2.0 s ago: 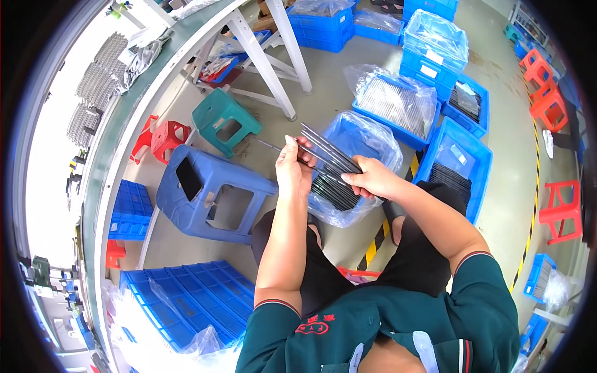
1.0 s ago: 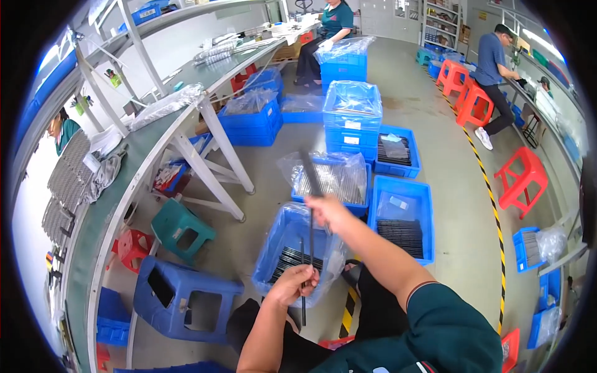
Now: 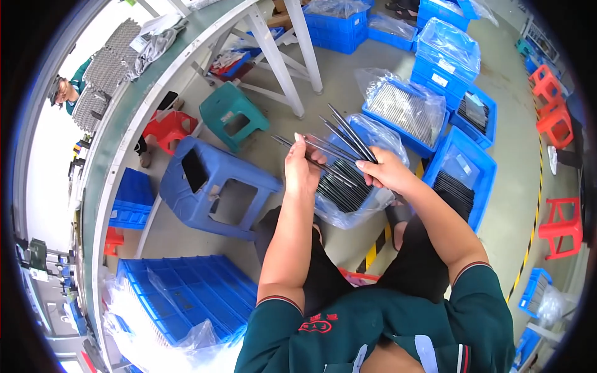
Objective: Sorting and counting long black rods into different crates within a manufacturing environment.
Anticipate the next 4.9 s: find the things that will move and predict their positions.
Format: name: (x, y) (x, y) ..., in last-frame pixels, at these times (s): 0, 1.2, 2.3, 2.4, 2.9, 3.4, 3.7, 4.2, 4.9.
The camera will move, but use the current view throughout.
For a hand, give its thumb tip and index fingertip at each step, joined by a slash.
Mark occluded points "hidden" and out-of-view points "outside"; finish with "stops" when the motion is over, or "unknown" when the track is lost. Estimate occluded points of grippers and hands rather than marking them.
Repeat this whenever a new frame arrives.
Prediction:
bundle of black rods: (343, 154) (379, 168) (344, 163) (346, 163) (349, 162) (352, 165) (362, 160) (351, 206) (335, 163)
left hand: (297, 135)/(310, 141) (372, 180)/(373, 197) (301, 136)/(316, 140) (301, 136)/(317, 140) (314, 136)/(327, 142) (333, 144)/(343, 154) (348, 150)/(356, 164) (359, 171)/(362, 186) (313, 143)/(324, 151)
right hand: (359, 163)/(364, 166) (393, 113)/(394, 123) (359, 169)/(365, 170) (358, 173)/(364, 172) (352, 168)/(361, 173) (350, 153)/(353, 162) (361, 140)/(360, 145) (407, 102)/(408, 112) (354, 150)/(360, 159)

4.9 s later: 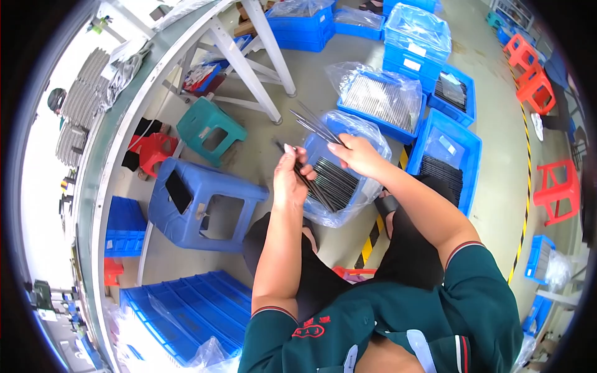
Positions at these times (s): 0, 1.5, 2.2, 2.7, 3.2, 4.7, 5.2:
bundle of black rods: (312, 163) (329, 167) (344, 193) (336, 181) (301, 172) (337, 200) (330, 188)
left hand: (287, 146)/(300, 153) (313, 144)/(323, 155) (350, 172)/(354, 187) (325, 154)/(337, 167) (274, 146)/(289, 147) (340, 169)/(348, 184) (318, 153)/(333, 165)
right hand: (329, 147)/(337, 155) (326, 149)/(331, 155) (360, 99)/(362, 108) (328, 145)/(335, 152) (335, 157)/(337, 162) (382, 85)/(382, 97) (321, 149)/(333, 159)

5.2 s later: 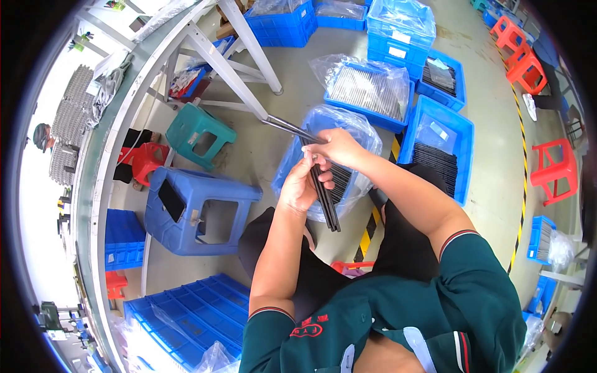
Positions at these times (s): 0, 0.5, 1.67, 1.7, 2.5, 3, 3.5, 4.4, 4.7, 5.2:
bundle of black rods: (320, 185) (282, 171) (327, 183) (330, 185) (319, 178) (284, 167) (314, 170) (324, 182) (322, 170) (334, 128)
left hand: (305, 150)/(320, 161) (251, 147)/(269, 146) (325, 160)/(333, 174) (327, 164)/(335, 177) (299, 150)/(316, 160) (254, 147)/(272, 147) (301, 146)/(317, 151) (313, 152)/(329, 162) (301, 143)/(317, 153) (243, 170)/(263, 172)
right hand: (308, 146)/(321, 155) (327, 160)/(328, 165) (317, 126)/(320, 137) (324, 115)/(326, 128) (308, 148)/(318, 155) (329, 170)/(315, 161) (314, 156)/(309, 142) (319, 140)/(330, 146) (296, 136)/(299, 152) (311, 115)/(321, 122)

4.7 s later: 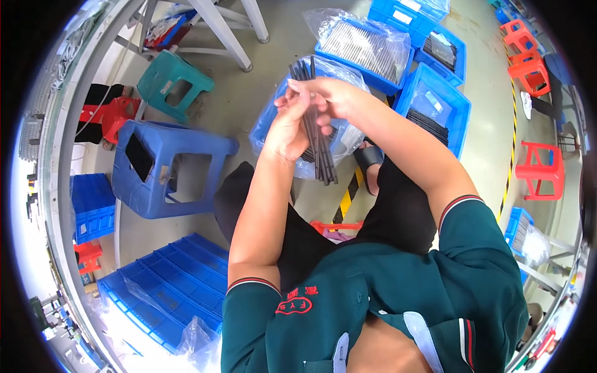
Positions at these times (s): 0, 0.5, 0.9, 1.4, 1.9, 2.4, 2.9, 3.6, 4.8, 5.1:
bundle of black rods: (313, 123) (324, 80) (308, 102) (310, 117) (321, 112) hidden hidden hidden hidden hidden
bundle of black rods: hidden hidden hidden hidden hidden hidden (423, 123) (413, 124) (416, 135) (427, 130)
thin steel pin: hidden (238, 120) (240, 119) (264, 109) (308, 109) (289, 87) (293, 93) (297, 95) hidden hidden
left hand: (292, 90)/(310, 103) (221, 120)/(245, 122) (220, 114)/(257, 127) (253, 101)/(282, 117) (292, 92)/(310, 100) (280, 80)/(295, 92) (288, 86)/(297, 98) (291, 87)/(301, 100) (287, 87)/(294, 95) (296, 82)/(307, 96)
right hand: (285, 83)/(287, 102) (299, 65)/(309, 73) (303, 106)/(312, 103) (313, 117)/(318, 111) (330, 108)/(328, 102) (440, 94)/(439, 89) (437, 143)/(435, 139) (433, 140)/(432, 129) (424, 147)/(429, 143) (425, 140)/(428, 145)

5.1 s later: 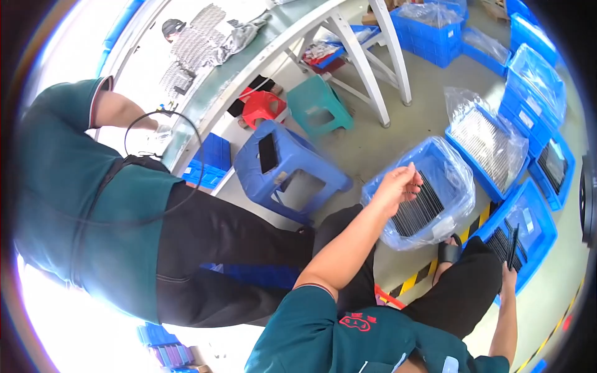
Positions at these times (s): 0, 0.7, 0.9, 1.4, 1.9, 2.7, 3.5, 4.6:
bundle of black rods: (513, 250) (447, 169) (434, 173) (439, 178) (465, 171) (466, 142) (450, 165) (466, 111)
thin steel pin: hidden hidden (389, 146) (407, 155) hidden hidden hidden hidden
red plastic stool: (389, 298) (389, 298) (389, 298) (389, 298) (389, 298) (403, 304) (410, 294) (410, 294)
left hand: (414, 163)/(419, 178) (379, 137)/(395, 143) (383, 138)/(396, 144) (396, 143)/(408, 154) (423, 195)/(430, 205) (418, 323)/(405, 327) (417, 164)/(428, 176) (441, 161)/(445, 176)
right hand: (507, 259)/(507, 265) (443, 197)/(448, 205) (436, 202)/(442, 209) (435, 205)/(441, 212) (450, 193)/(453, 203) (457, 153)/(459, 162) (443, 198)/(445, 205) (451, 126)/(450, 141)

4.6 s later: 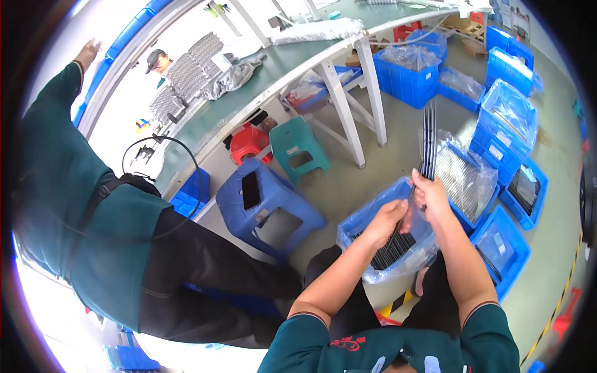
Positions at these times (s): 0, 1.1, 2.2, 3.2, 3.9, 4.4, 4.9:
bundle of black rods: (428, 154) (377, 180) (385, 198) (454, 159) (390, 176) (380, 199) (383, 196)
left hand: (406, 200)/(409, 212) (395, 217)/(399, 230) (344, 177)/(355, 181) (394, 217)/(397, 232) (355, 186)/(366, 195) (333, 176)/(347, 178) (341, 178)/(353, 182)
right hand: (414, 169)/(414, 182) (381, 197)/(388, 201) (383, 212)/(388, 216) (444, 146)/(445, 158) (395, 190)/(401, 199) (387, 209)/(393, 213) (387, 207)/(393, 213)

